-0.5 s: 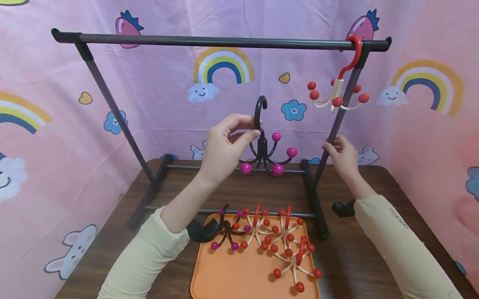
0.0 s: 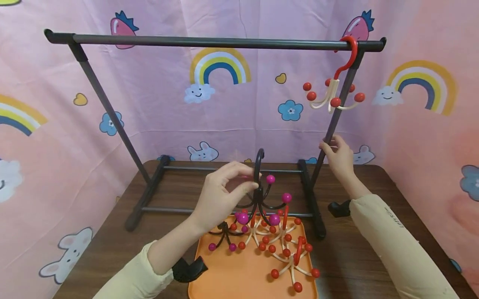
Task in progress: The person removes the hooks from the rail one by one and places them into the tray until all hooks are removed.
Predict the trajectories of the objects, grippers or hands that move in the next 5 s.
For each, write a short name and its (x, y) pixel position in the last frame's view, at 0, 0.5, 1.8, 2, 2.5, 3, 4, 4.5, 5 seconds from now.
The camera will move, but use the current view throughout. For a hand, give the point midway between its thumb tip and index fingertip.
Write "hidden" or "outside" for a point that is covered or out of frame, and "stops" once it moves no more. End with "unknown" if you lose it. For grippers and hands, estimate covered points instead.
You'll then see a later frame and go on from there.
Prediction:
black multi-prong hook with magenta balls: (258, 196) (259, 233) (261, 261) stops
left hand: (251, 181) (251, 224) (251, 260) (254, 268) (254, 260) (271, 216) (330, 97) (349, 61) (345, 64)

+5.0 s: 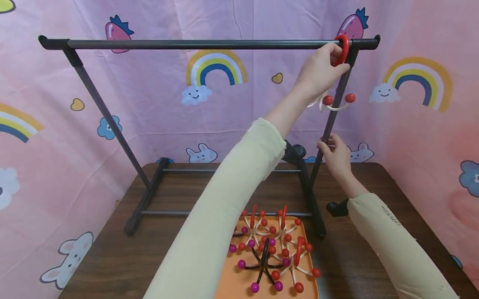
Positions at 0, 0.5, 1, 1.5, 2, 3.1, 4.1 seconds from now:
red and cream multi-prong hook: (326, 87) (320, 80) (306, 81) (280, 110) (258, 148) (237, 228) (229, 260)
left hand: (340, 61) (325, 50) (304, 55) (271, 90) (247, 133) (227, 220) (219, 259)

